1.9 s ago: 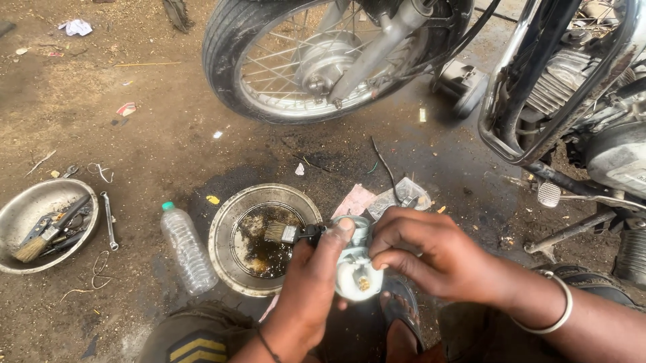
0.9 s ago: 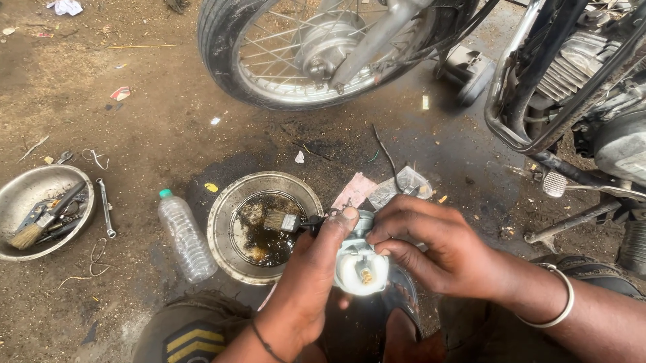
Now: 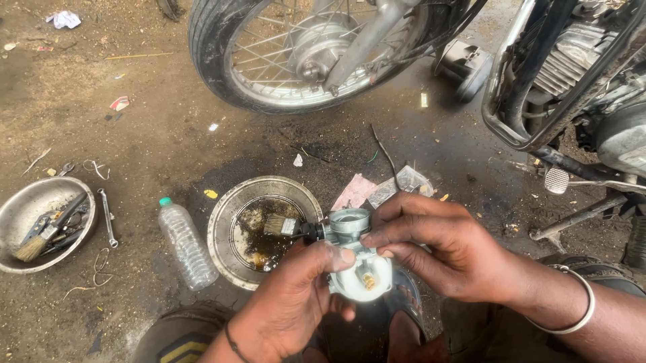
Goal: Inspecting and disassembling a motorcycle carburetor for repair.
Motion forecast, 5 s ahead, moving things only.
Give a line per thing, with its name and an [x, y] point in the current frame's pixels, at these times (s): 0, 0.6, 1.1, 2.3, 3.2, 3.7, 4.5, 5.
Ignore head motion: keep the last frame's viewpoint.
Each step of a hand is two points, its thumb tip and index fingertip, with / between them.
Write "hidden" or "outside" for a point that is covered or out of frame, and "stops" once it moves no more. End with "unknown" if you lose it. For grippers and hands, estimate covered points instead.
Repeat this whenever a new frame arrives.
silver motorcycle carburetor: [356, 259] [357, 258] [353, 257] [344, 252] [344, 255] [343, 253] stops
left hand: [343, 252]/[365, 256] [341, 250]/[368, 257] [336, 243]/[357, 244] [324, 233]/[350, 236] [331, 233]/[353, 242] [334, 231]/[352, 237] [319, 235]/[348, 239] [319, 231]/[345, 234]
right hand: [388, 255]/[370, 243] [385, 253]/[369, 241] [376, 248]/[360, 239] [364, 239]/[348, 230] [361, 236]/[347, 231] [358, 235]/[348, 231] [361, 231]/[346, 225] [357, 235]/[342, 228]

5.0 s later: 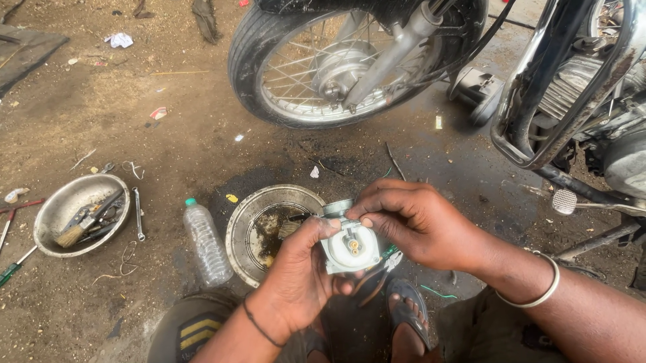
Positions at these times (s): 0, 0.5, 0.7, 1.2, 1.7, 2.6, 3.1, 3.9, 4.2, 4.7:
silver motorcycle carburetor: [348, 238] [348, 236] [348, 228] [332, 202] [317, 194] [328, 143] [344, 121] [351, 135] [352, 137] [335, 141]
left hand: [330, 220]/[354, 227] [329, 217]/[355, 225] [327, 211]/[352, 216] [293, 174]/[343, 187] [294, 162]/[320, 171] [336, 175]/[334, 123] [389, 121]/[315, 86] [402, 154]/[310, 107] [399, 139]/[314, 104] [358, 109]/[326, 101]
right hand: [364, 224]/[351, 218] [365, 220]/[354, 213] [368, 214]/[352, 207] [356, 232]/[341, 166] [372, 212]/[367, 173] [370, 222]/[359, 191] [362, 205]/[388, 165] [348, 203]/[375, 152] [352, 193]/[393, 128] [351, 203]/[384, 131]

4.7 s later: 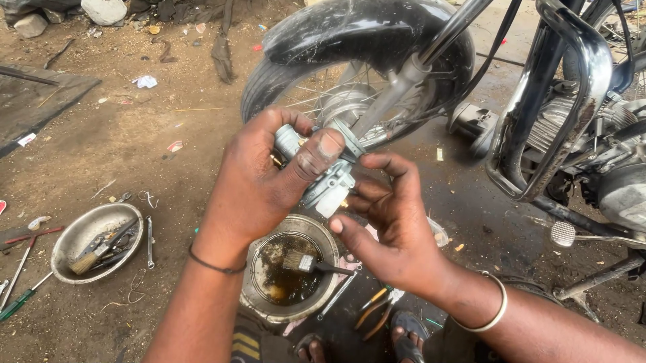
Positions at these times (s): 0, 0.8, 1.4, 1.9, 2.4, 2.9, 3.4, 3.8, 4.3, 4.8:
silver motorcycle carburetor: [321, 169] [323, 164] [321, 166] [323, 164] [322, 157] [322, 147] [298, 154] [293, 170] [281, 194] [278, 195]
left hand: [335, 144]/[314, 136] [327, 132]/[315, 139] [325, 131]/[313, 133] [351, 148]/[309, 133] [315, 120]/[307, 130] [306, 112]/[305, 129] [290, 111]/[291, 125] [294, 135]/[295, 135] [288, 173]/[282, 153] [283, 175]/[278, 149]
right hand: [337, 224]/[365, 161] [339, 214]/[367, 156] [336, 219]/[361, 154] [333, 222]/[371, 150] [332, 214]/[360, 143] [338, 204]/[353, 139] [328, 208]/[335, 149] [297, 222]/[345, 137] [288, 252]/[328, 179] [286, 246]/[324, 181]

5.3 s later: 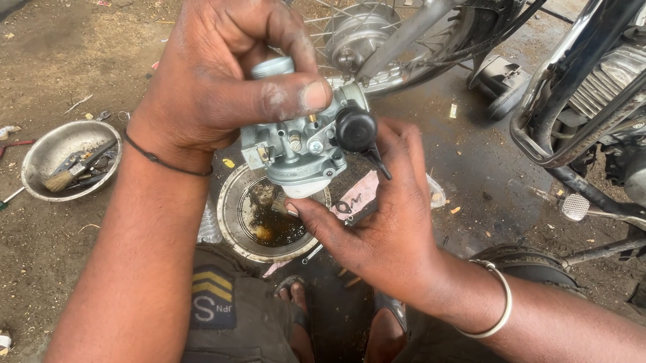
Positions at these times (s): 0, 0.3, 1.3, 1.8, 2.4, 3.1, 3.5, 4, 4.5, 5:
silver motorcycle carburetor: [301, 136] [303, 134] [311, 125] [336, 112] [341, 109] [336, 109] [333, 112] [335, 108] [341, 105] [341, 104]
left hand: [315, 103]/[304, 83] [319, 105]/[305, 85] [327, 90]/[307, 81] [347, 69]/[333, 72] [348, 60]/[336, 69] [343, 57]/[331, 64] [352, 63]/[335, 65] [346, 56]/[333, 62] [352, 51]/[337, 62] [351, 52]/[332, 60]
right hand: [298, 203]/[360, 117] [300, 201]/[362, 117] [301, 194]/[366, 112] [320, 174]/[362, 111] [326, 174]/[381, 96] [331, 183]/[375, 93] [343, 185]/[375, 95] [331, 181]/[374, 91] [323, 176]/[375, 86] [324, 178]/[380, 92]

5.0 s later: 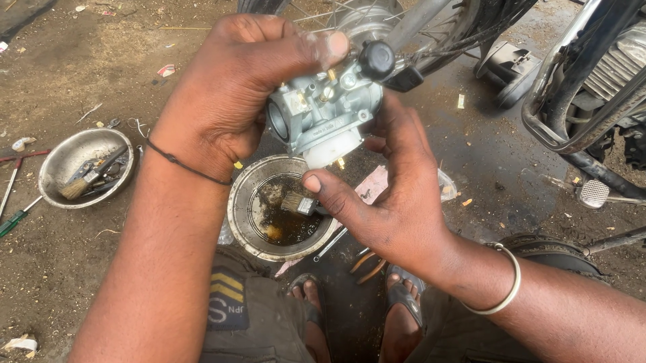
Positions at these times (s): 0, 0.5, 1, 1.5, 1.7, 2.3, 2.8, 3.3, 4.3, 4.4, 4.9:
silver motorcycle carburetor: [326, 106] [325, 105] [325, 104] [326, 93] [327, 90] [330, 92] [326, 91] [326, 91] stops
left hand: [331, 55]/[316, 63] [331, 54]/[319, 61] [331, 54]/[320, 65] [325, 40]/[336, 50] [324, 37]/[337, 44] [329, 41]/[337, 46] [325, 38]/[335, 41] [325, 41]/[336, 43] [327, 37]/[336, 42] stops
right hand: [314, 180]/[365, 92] [307, 181]/[363, 91] [305, 184]/[365, 84] [309, 171]/[362, 88] [310, 167]/[367, 83] [312, 161]/[370, 82] [304, 177]/[374, 77] [303, 174]/[368, 73] [299, 177]/[373, 77] [304, 170]/[373, 71] [314, 173]/[375, 79]

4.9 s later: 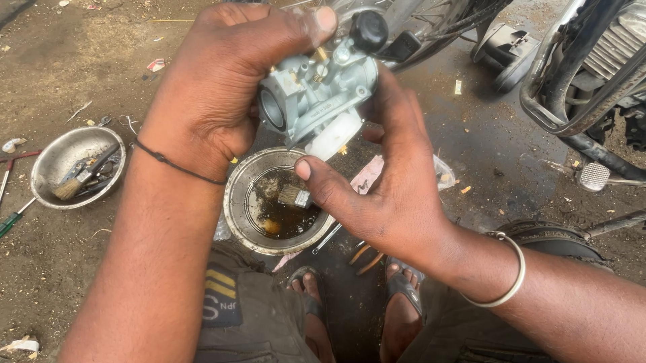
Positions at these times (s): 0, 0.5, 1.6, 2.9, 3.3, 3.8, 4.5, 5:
silver motorcycle carburetor: [320, 88] [321, 89] [323, 89] [321, 86] [304, 71] [308, 80] [307, 86] [320, 95]
left hand: [318, 26]/[324, 32] [327, 29]/[324, 14] [328, 32]/[322, 9] [320, 29]/[319, 16] [281, 8]/[321, 16] [265, 17]/[308, 18] [268, 18]/[292, 29] [300, 32]/[289, 33]
right hand: [307, 170]/[368, 69] [299, 166]/[367, 69] [303, 160]/[368, 69] [302, 158]/[368, 64] [328, 155]/[381, 61] [342, 142]/[357, 111] [347, 147]/[369, 121] [375, 130]/[361, 126]

